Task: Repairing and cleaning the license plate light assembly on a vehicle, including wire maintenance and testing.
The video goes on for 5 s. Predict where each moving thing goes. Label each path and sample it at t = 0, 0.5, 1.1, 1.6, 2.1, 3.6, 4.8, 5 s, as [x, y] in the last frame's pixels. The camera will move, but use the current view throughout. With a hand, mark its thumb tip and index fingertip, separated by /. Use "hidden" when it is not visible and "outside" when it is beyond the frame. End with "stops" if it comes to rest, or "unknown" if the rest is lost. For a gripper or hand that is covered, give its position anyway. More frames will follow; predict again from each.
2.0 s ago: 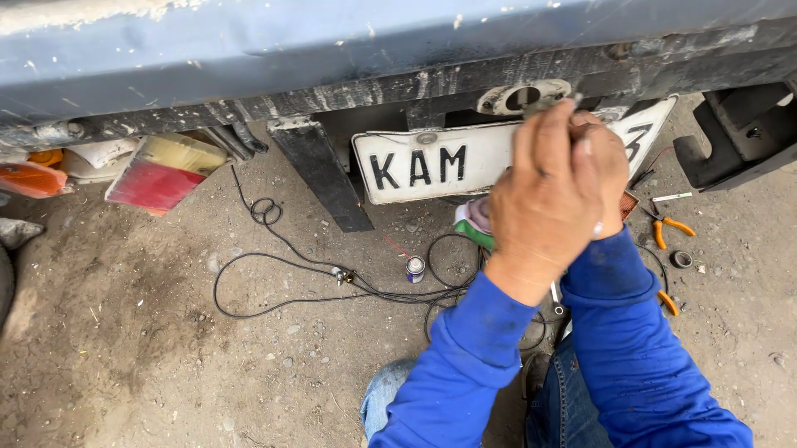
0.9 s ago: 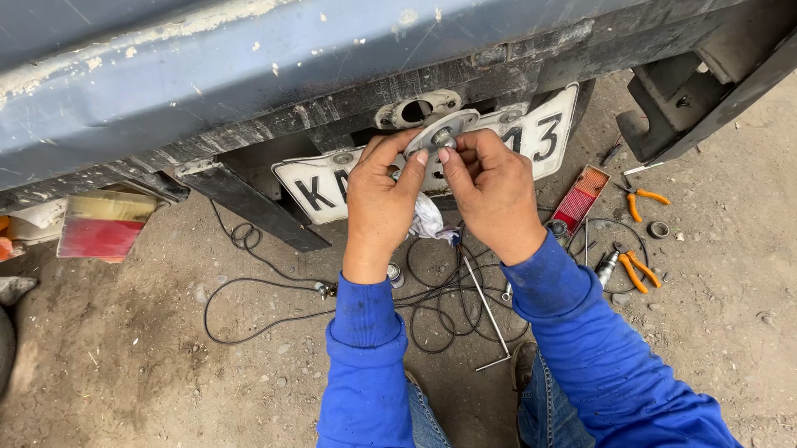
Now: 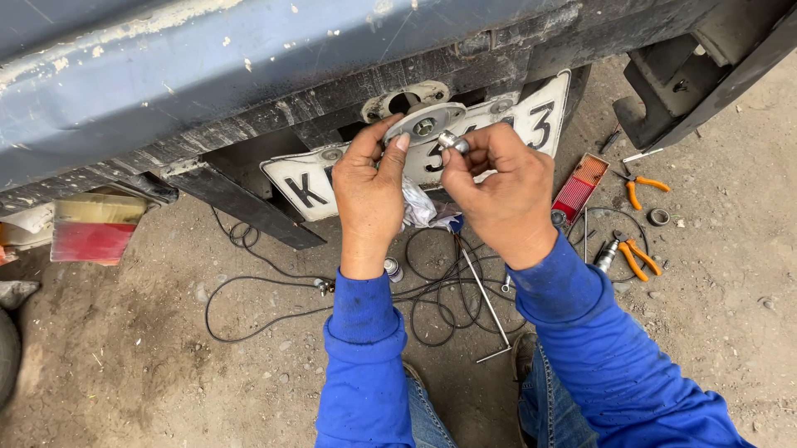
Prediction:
small light bulb: [453, 143] [474, 136] [473, 142] [471, 160] [455, 224] [417, 421] [345, 332] [331, 306]
white patterned rag: [421, 208] [411, 202] [409, 210] [349, 268] outside outside [370, 352] [356, 326]
left hand: [402, 137]/[401, 115] [387, 130]/[376, 114] [387, 135]/[377, 119] [313, 187]/[310, 186] outside outside/[430, 442] [347, 331]/[348, 337] [333, 306]/[332, 310]
right hand: [458, 149]/[464, 148] [482, 148]/[481, 134] [479, 152]/[479, 139] [475, 173]/[475, 150] [462, 245]/[460, 225] [414, 383]/[413, 404] [542, 358]/[538, 339] [564, 358]/[560, 339]

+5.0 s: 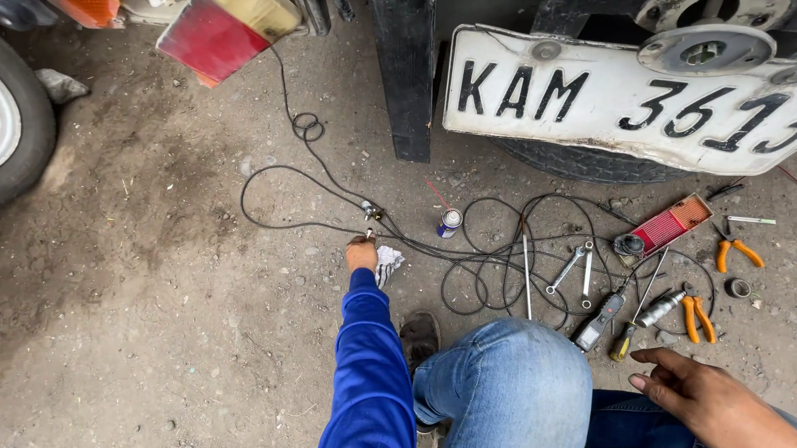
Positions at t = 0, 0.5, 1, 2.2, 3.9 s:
small light bulb: [370, 234] [354, 226] stops
white patterned rag: [387, 263] [380, 330] [456, 360] [725, 384] [456, 276]
left hand: [374, 234]/[369, 238] [351, 306]/[362, 307] [428, 404]/[438, 345] unknown
right hand: [636, 383]/[631, 363] [592, 371]/[592, 347] [555, 365]/[514, 282] outside/[676, 322] [557, 395]/[517, 347]

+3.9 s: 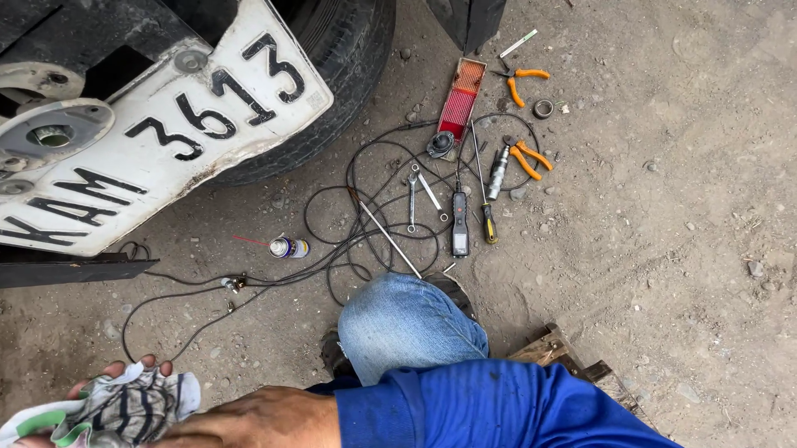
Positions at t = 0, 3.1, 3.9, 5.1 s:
white patterned rag: [124, 408] hidden [275, 345] [147, 412]
black tube-shaped tool cap: hidden [480, 149] [436, 178] [145, 345]
right hand: outside [483, 161]/[487, 163] [440, 189]/[424, 182] [175, 329]/[169, 322]

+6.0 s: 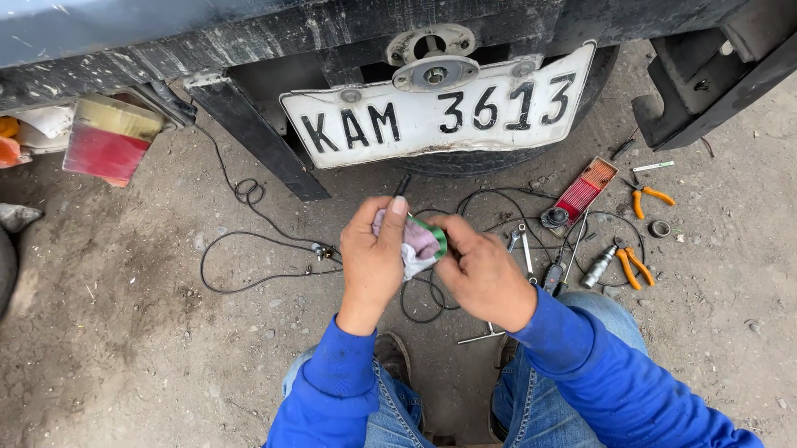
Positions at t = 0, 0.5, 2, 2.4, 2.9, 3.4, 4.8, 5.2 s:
white patterned rag: [417, 245] [389, 156] [405, 146] stops
black tube-shaped tool cap: [402, 185] [365, 83] [397, 76] stops
thin metal mini screwdriver: [429, 160] [421, 110] [439, 97] [433, 97] [438, 94] [445, 96] [430, 102] [443, 94]
left hand: [395, 197]/[408, 207] [370, 106]/[382, 118] [391, 98]/[401, 94] stops
right hand: [440, 243]/[426, 227] [430, 125]/[423, 111] [469, 110]/[451, 98] [458, 113]/[441, 96] [461, 115]/[443, 96] [475, 109]/[453, 95] [443, 116]/[436, 103] [460, 113]/[449, 95]

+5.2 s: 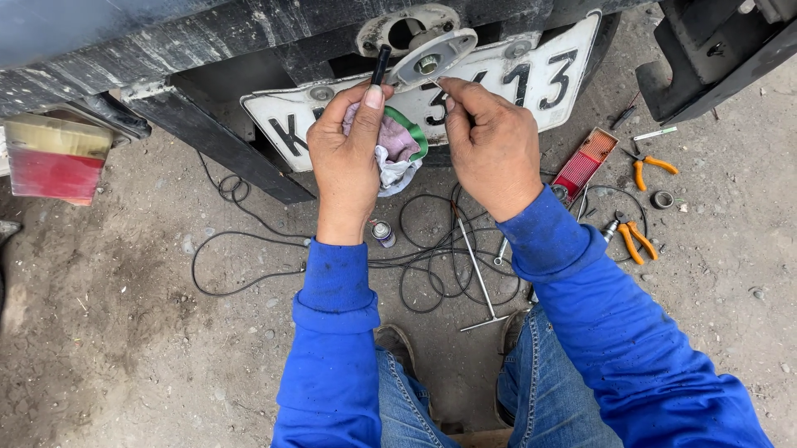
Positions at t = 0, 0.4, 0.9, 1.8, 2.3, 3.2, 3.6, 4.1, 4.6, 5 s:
white patterned rag: [398, 149] [406, 149] [413, 147] [421, 144] [427, 136] [426, 135] [429, 134] [389, 144] [394, 214] [407, 215]
black tube-shaped tool cap: [380, 66] [392, 70] [398, 70] [404, 70] [411, 73] [408, 71] [416, 73] [363, 69] [403, 154] [391, 169]
thin metal mini screwdriver: [435, 82] [429, 95] [436, 93] [435, 97] [436, 93] [449, 80] [451, 80] [456, 83] [412, 130] [406, 118]
left hand: [375, 93]/[387, 89] [386, 97]/[394, 92] [390, 97]/[398, 93] [395, 94]/[402, 89] [407, 99]/[408, 93] [399, 94]/[400, 85] [406, 96]/[405, 84] [356, 100]/[366, 89] [398, 167]/[405, 161] [397, 172]/[402, 153]
right hand: [456, 104]/[442, 84] [441, 114]/[429, 91] [445, 109]/[432, 85] [448, 106]/[432, 92] [442, 112]/[432, 87] [464, 96]/[450, 75] [466, 97]/[451, 77] [466, 104]/[458, 93] [418, 129]/[410, 133] [406, 145]/[406, 153]

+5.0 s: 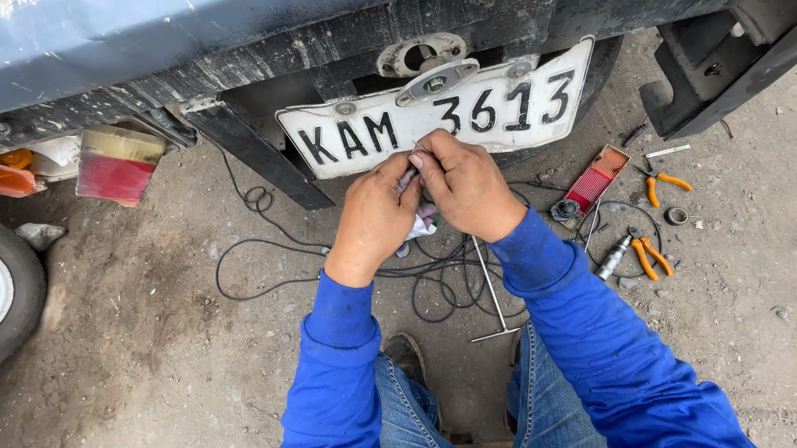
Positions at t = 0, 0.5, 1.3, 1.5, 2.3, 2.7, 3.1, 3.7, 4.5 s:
white patterned rag: [421, 218] [406, 146] [422, 128] [418, 125] [423, 127] [425, 129] [428, 130] [431, 133] [429, 145]
black tube-shaped tool cap: [407, 175] [383, 105] [393, 116] [393, 116] [402, 123] stops
thin metal mini screwdriver: [421, 130] [415, 118] [426, 119] [426, 115] [430, 116] [424, 119] [423, 120] [449, 110] [440, 113]
left hand: [412, 178]/[417, 162] [397, 98]/[401, 86] [405, 103]/[407, 103] [404, 103]/[406, 100] [409, 111]/[409, 102] [413, 110]/[412, 102] [409, 113]/[409, 104] [411, 110]/[411, 99] [407, 125]/[407, 102]
right hand: [421, 154]/[421, 161] [424, 127]/[412, 126] [434, 127]/[423, 125] [436, 125]/[424, 121] [439, 125]/[429, 123] [433, 128]/[422, 125] [434, 127]/[423, 125] [453, 123]/[442, 113] [445, 124]/[442, 125]

